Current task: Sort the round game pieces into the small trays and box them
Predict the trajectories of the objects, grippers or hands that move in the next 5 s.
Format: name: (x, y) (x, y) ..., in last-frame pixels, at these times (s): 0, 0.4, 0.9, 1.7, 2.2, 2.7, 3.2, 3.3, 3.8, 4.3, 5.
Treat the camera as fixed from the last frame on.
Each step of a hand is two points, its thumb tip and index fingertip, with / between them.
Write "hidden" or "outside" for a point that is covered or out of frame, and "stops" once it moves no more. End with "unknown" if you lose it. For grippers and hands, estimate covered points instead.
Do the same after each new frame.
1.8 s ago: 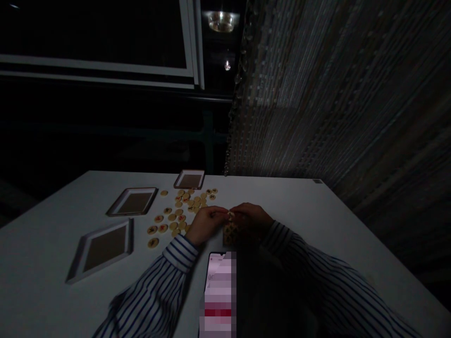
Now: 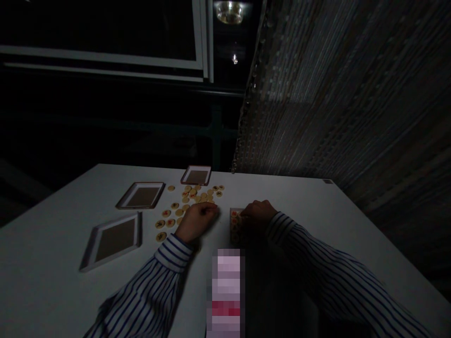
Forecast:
round wooden game piece: (216, 188) (216, 188) (220, 192) (229, 200) (236, 209) (233, 210) (236, 212) hidden hidden hidden hidden
left hand: (216, 209)/(217, 208) (212, 192)/(214, 190) (216, 188)/(219, 186) (231, 203)/(233, 193) (236, 210)/(235, 207) (234, 211)/(232, 208) (221, 209)/(220, 207) (221, 210)/(220, 208) (221, 212)/(220, 209) (219, 212)/(220, 210) (207, 219)/(208, 216)
right hand: (244, 219)/(243, 217) (235, 195)/(232, 194) (231, 187)/(228, 186) (237, 201)/(234, 202) (239, 210)/(235, 209) (233, 216)/(231, 207) (237, 218)/(237, 215) (237, 218)/(237, 215) (237, 219)/(236, 217) (238, 219)/(237, 219) (245, 213)/(244, 213)

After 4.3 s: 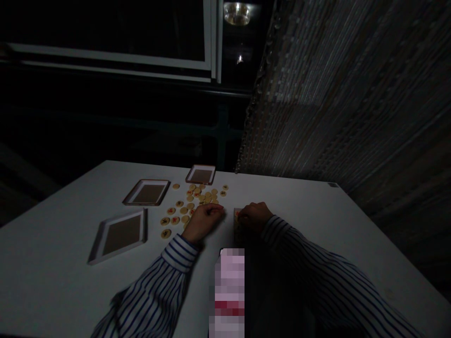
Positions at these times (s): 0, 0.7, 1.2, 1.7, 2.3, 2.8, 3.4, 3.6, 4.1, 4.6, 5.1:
round wooden game piece: hidden hidden hidden hidden hidden hidden hidden hidden (196, 189) (188, 186) (175, 191)
left hand: (224, 212)/(225, 210) (212, 218)/(213, 215) (193, 237)/(194, 232) (177, 240)/(178, 235) (172, 245)/(173, 238) (150, 245)/(150, 237) (167, 233)/(168, 222) (173, 208)/(173, 200) (177, 193)/(179, 187) (185, 193)/(186, 187) (178, 189)/(179, 190)
right hand: (242, 220)/(241, 220) (250, 214)/(248, 214) (243, 233)/(245, 236) (245, 229)/(247, 230) (255, 223)/(252, 221) (224, 226)/(225, 227) (213, 227)/(215, 226) (217, 210)/(215, 209) (196, 192)/(198, 188) (190, 186)/(190, 188) (191, 184)/(190, 186)

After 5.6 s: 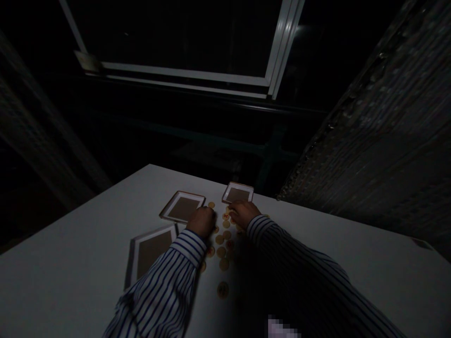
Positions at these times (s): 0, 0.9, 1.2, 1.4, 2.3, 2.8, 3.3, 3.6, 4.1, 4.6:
round wooden game piece: (228, 209) (225, 207) (219, 208) hidden hidden hidden hidden hidden hidden hidden
round wooden game piece with red mark: hidden hidden hidden hidden hidden (245, 207) (270, 230) hidden hidden hidden
left hand: (215, 216)/(213, 221) (229, 210)/(229, 203) (221, 208)/(218, 211) (223, 208)/(220, 211) (223, 201)/(222, 204) (244, 203)/(244, 211) (243, 214)/(242, 215) (240, 219)/(240, 217) (239, 220)/(240, 218) (245, 220)/(246, 214)
right hand: (231, 213)/(229, 209) (228, 205)/(225, 208) (237, 201)/(236, 203) (243, 203)/(241, 204) (246, 205)/(243, 205) (245, 211)/(241, 204) (269, 231)/(266, 228) (272, 241)/(269, 239) (258, 222)/(250, 217) (254, 214)/(251, 215)

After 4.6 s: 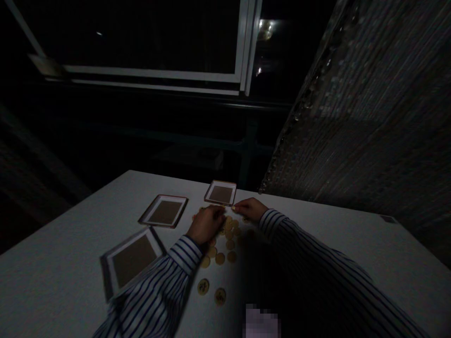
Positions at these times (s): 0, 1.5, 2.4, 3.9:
round wooden game piece: (233, 207) (240, 215) stops
left hand: (224, 216)/(226, 210) (227, 211)/(224, 209) (210, 211)/(210, 210) (246, 217)/(243, 212)
right hand: (234, 209)/(232, 211) (244, 209)/(240, 208) (225, 213)/(227, 215) (245, 213)/(244, 213)

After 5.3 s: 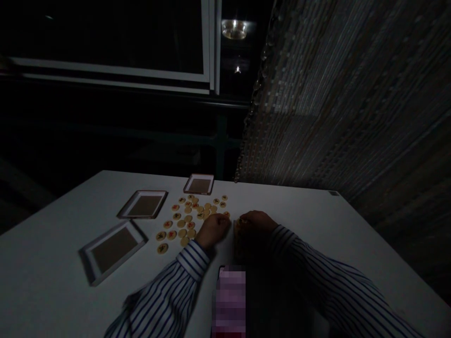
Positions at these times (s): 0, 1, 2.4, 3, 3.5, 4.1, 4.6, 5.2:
round wooden game piece: (223, 204) (223, 204) (223, 204) (227, 207) (241, 213) (247, 221) hidden hidden
left hand: (231, 221)/(231, 227) (234, 227)/(235, 235) (215, 207)/(216, 206) (225, 205)/(226, 206) (239, 213)/(239, 215) (235, 223)/(235, 228) (236, 225)/(238, 231) (236, 224)/(236, 226)
right hand: (242, 224)/(240, 221) (241, 227)/(238, 224) (221, 207)/(225, 203) (228, 211)/(225, 203) (240, 219)/(239, 209) (250, 226)/(247, 220) (249, 227)/(247, 225) (249, 228)/(245, 225)

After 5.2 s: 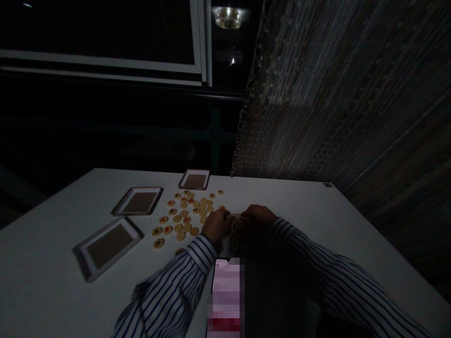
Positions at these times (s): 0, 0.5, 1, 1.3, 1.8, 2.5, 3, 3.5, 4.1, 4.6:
round wooden game piece: (212, 195) (212, 195) (213, 193) (221, 196) (237, 203) (248, 210) (252, 214) hidden hidden hidden
left hand: (232, 217)/(232, 219) (226, 213)/(227, 212) (215, 197)/(214, 198) (215, 194)/(215, 196) (239, 207)/(240, 198) (248, 211)/(247, 208) (240, 212)/(243, 212) (240, 219)/(244, 216) stops
right hand: (245, 220)/(241, 218) (247, 216)/(241, 212) (241, 206)/(236, 202) (242, 206)/(238, 201) (244, 205)/(242, 203) (251, 211)/(247, 205) (254, 219)/(251, 212) (253, 222)/(250, 216) (252, 221)/(249, 219) (254, 218)/(251, 215)

